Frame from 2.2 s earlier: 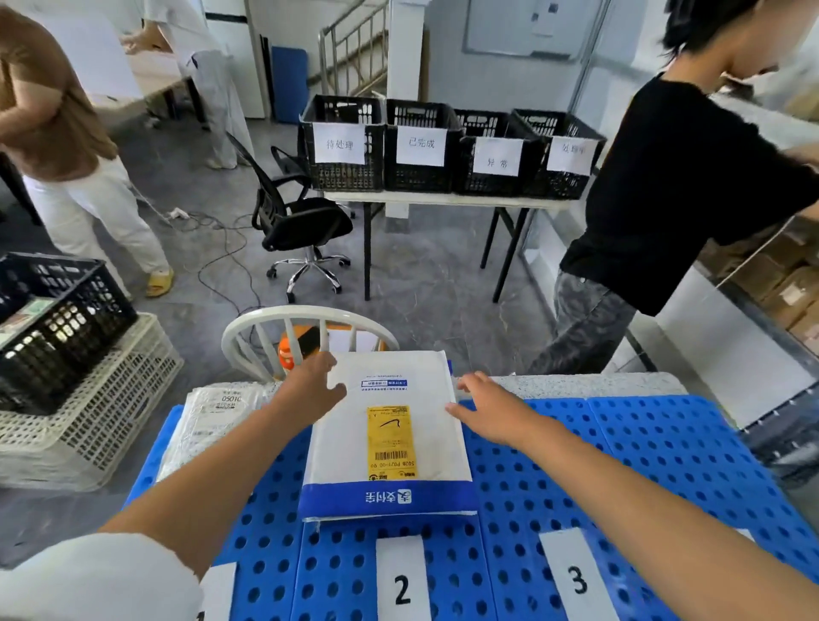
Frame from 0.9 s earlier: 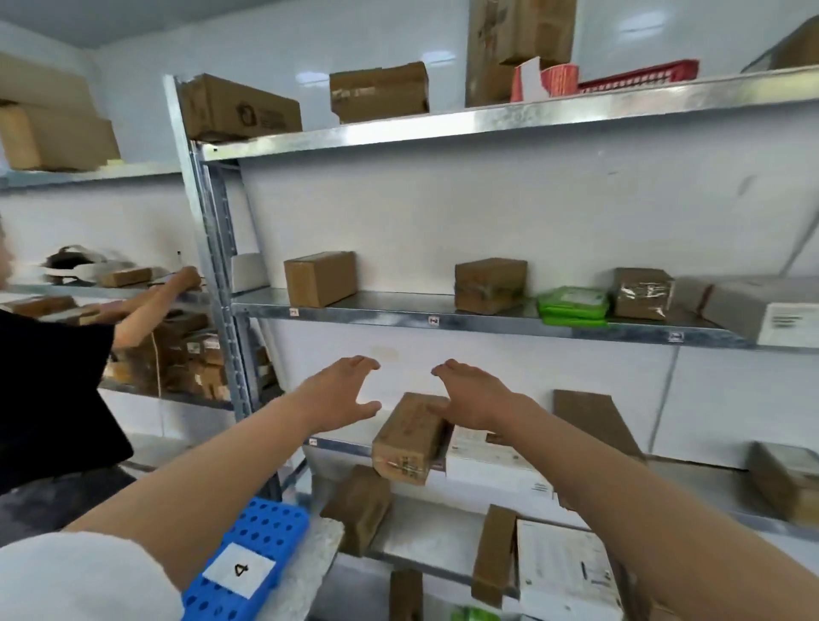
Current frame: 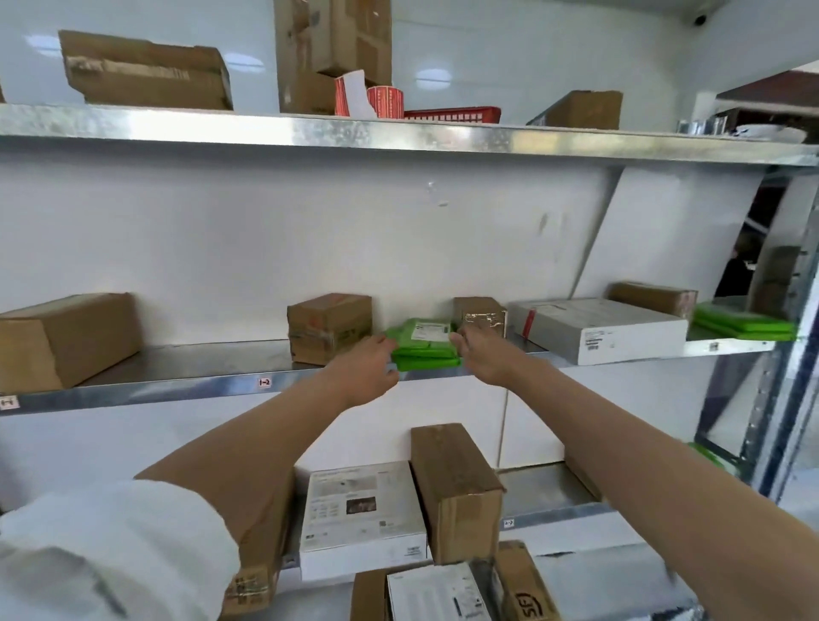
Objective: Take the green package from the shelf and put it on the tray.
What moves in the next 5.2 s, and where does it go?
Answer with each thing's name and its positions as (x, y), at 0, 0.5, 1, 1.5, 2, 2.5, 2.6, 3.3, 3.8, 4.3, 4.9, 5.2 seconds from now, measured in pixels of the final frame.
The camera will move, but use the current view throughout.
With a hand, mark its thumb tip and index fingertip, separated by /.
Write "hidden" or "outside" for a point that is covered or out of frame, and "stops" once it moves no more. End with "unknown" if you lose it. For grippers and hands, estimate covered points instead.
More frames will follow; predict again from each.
green packages with white labels: (424, 344) (424, 344) (420, 343) (427, 308) (414, 304) (413, 305) (407, 316) (225, 549) outside hidden hidden hidden
left hand: (395, 367)/(396, 346) (404, 347)/(404, 348) (402, 334)/(395, 354) (408, 320)/(411, 312) (391, 320)/(394, 300) (392, 319)/(387, 305) (388, 332)/(381, 316) (191, 607)/(171, 594) outside unknown
right hand: (462, 339)/(464, 350) (432, 336)/(450, 340) (430, 323)/(443, 330) (439, 327)/(440, 321) (434, 314)/(433, 309) (434, 315)/(428, 310) (429, 326)/(423, 322) (265, 542)/(248, 537) outside unknown

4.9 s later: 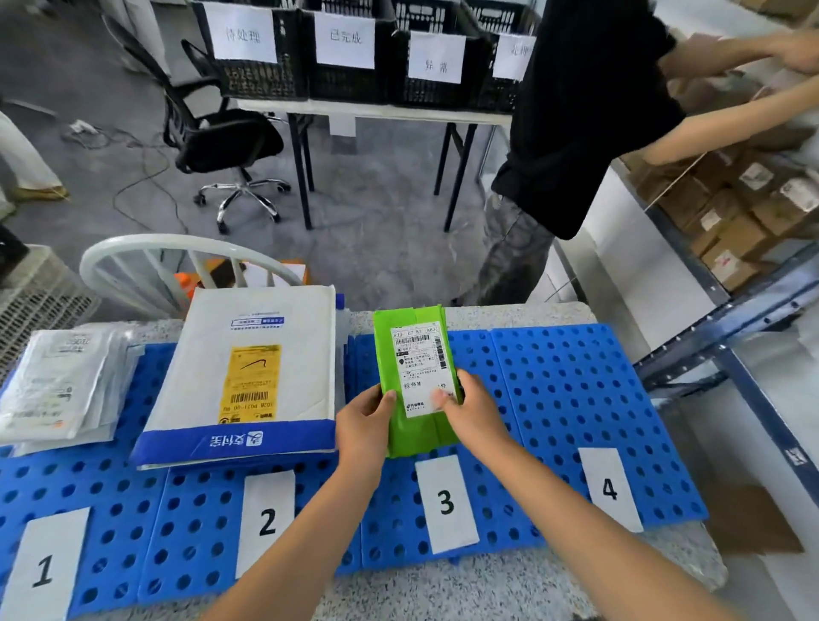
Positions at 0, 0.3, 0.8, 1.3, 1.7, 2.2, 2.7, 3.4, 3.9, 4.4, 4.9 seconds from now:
left hand: (392, 390)/(397, 382) (392, 378)/(400, 374) (393, 380)/(392, 377) (422, 346)/(415, 333) (506, 303)/(487, 253) outside unknown
right hand: (438, 387)/(440, 375) (429, 378)/(431, 372) (429, 382)/(435, 371) (447, 365)/(448, 346) (556, 343)/(564, 297) outside unknown

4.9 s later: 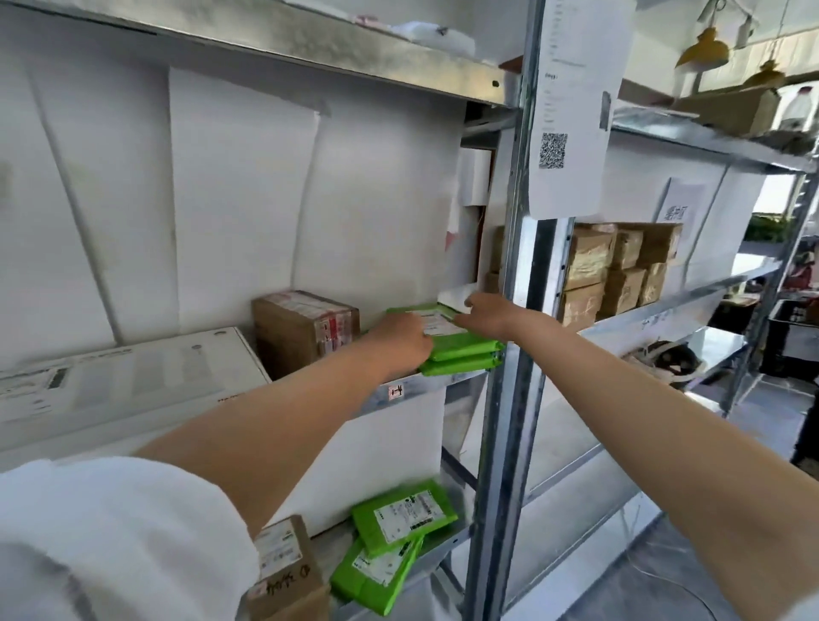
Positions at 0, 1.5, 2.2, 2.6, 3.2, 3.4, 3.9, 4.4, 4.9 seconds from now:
green packages with white labels: (448, 338) (430, 411) hidden hidden hidden hidden hidden hidden hidden
left hand: (426, 335)/(418, 344) (373, 442)/(385, 423) unknown
right hand: (451, 316)/(469, 304) (440, 423)/(430, 381) unknown

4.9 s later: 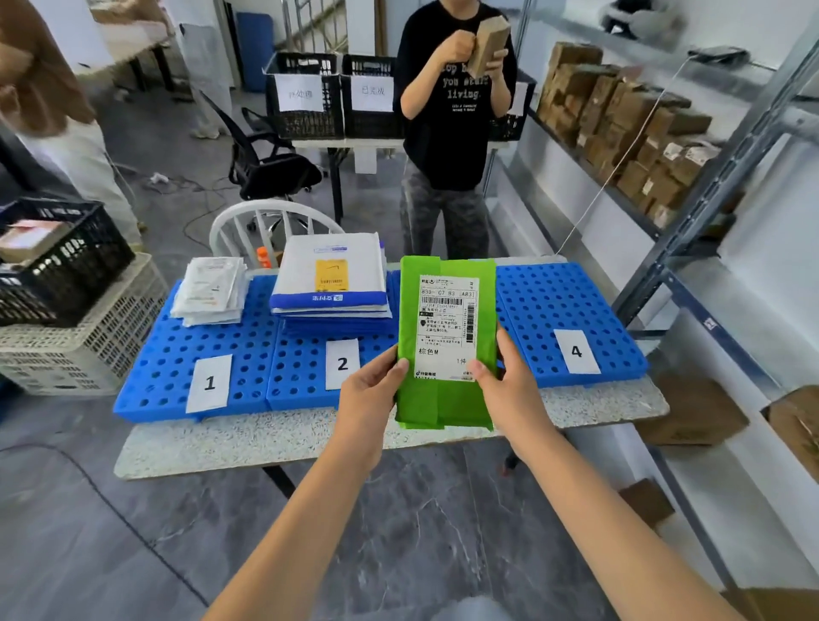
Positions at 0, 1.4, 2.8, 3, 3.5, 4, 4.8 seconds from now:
green packages with white labels: (447, 342) (498, 262) (468, 290) (469, 283) (469, 279) (469, 279) hidden
left hand: (406, 364)/(409, 347) (482, 262)/(475, 258) (448, 282)/(451, 278) (450, 267)/(453, 267) (532, 257)/(527, 246) outside unknown
right hand: (473, 355)/(497, 317) (523, 248)/(520, 242) (474, 283)/(487, 276) (482, 276)/(491, 265) (556, 259)/(567, 244) outside unknown

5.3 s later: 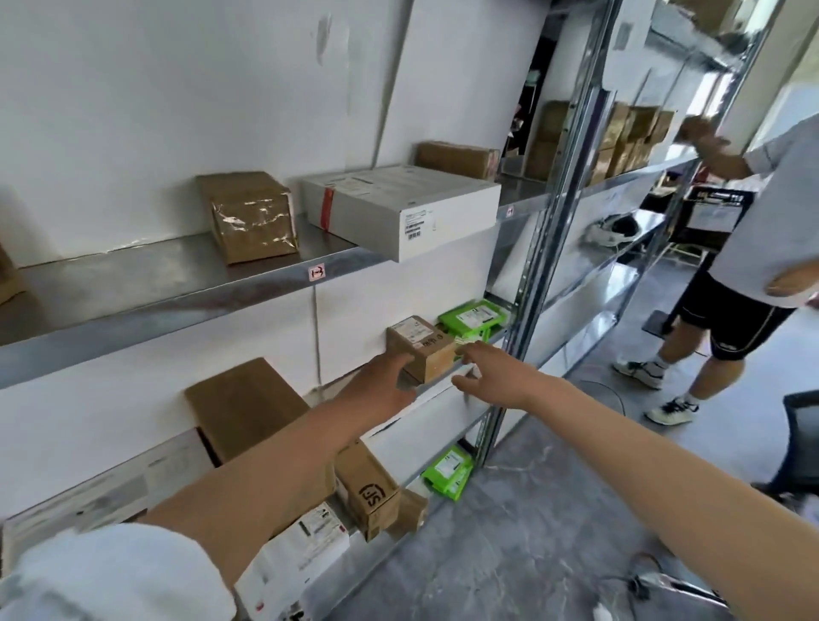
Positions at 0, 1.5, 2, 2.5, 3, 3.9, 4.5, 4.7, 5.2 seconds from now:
green packages with white labels: (472, 319) (472, 319) (475, 323) (475, 328) (474, 333) (514, 318) (503, 382) (470, 426) outside
left hand: (415, 386)/(415, 352) (474, 306)/(467, 295) (465, 316)/(456, 315) (457, 326)/(451, 330) (459, 320)/(451, 329) (498, 319)/(493, 324) (497, 399)/(480, 395) (464, 449)/(445, 443) outside
right hand: (452, 379)/(456, 351) (502, 316)/(500, 312) (486, 321)/(489, 331) (486, 329)/(485, 335) (480, 330)/(487, 337) (530, 321)/(520, 307) (521, 377)/(505, 371) (488, 420)/(470, 413) outside

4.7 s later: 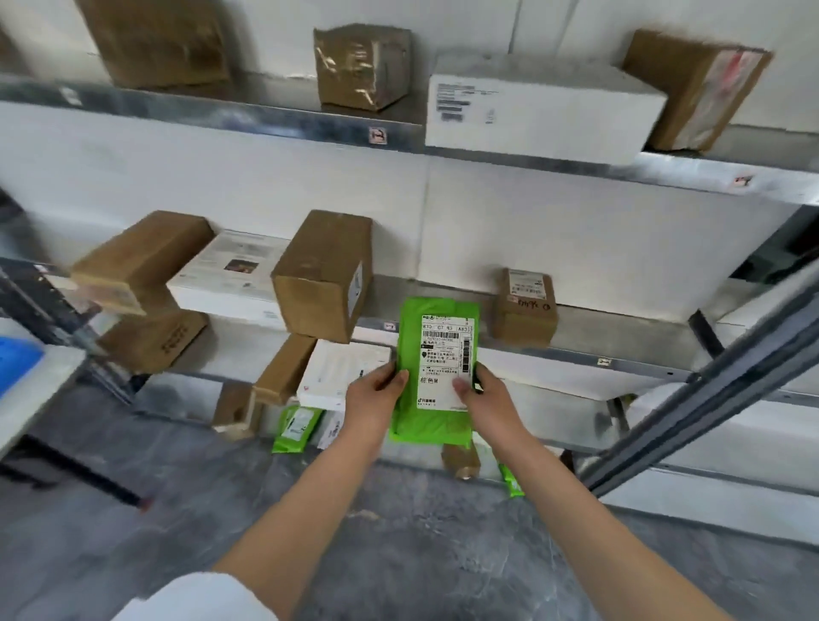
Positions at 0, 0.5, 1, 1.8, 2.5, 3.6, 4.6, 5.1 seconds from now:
green packages with white labels: (436, 370) (67, 426) outside outside outside outside outside outside
left hand: (404, 375)/(402, 361) (18, 451)/(27, 436) outside outside outside outside outside outside
right hand: (456, 379)/(452, 363) (93, 421)/(99, 410) outside outside outside outside outside outside

